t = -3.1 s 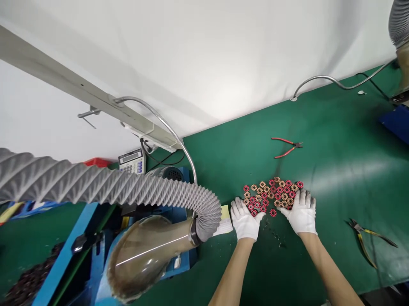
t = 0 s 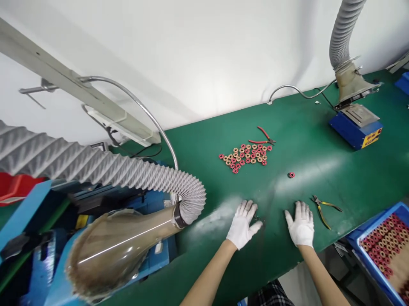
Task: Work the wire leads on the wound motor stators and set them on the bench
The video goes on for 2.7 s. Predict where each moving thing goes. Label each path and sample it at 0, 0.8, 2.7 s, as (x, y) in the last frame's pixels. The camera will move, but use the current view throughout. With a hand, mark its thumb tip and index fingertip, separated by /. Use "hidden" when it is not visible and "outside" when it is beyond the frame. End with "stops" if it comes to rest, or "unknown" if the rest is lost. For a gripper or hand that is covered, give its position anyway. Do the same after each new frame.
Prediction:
left hand: (259, 223)/(256, 205) (256, 224)/(254, 205) outside
right hand: (287, 212)/(297, 202) (249, 184)/(248, 174) outside

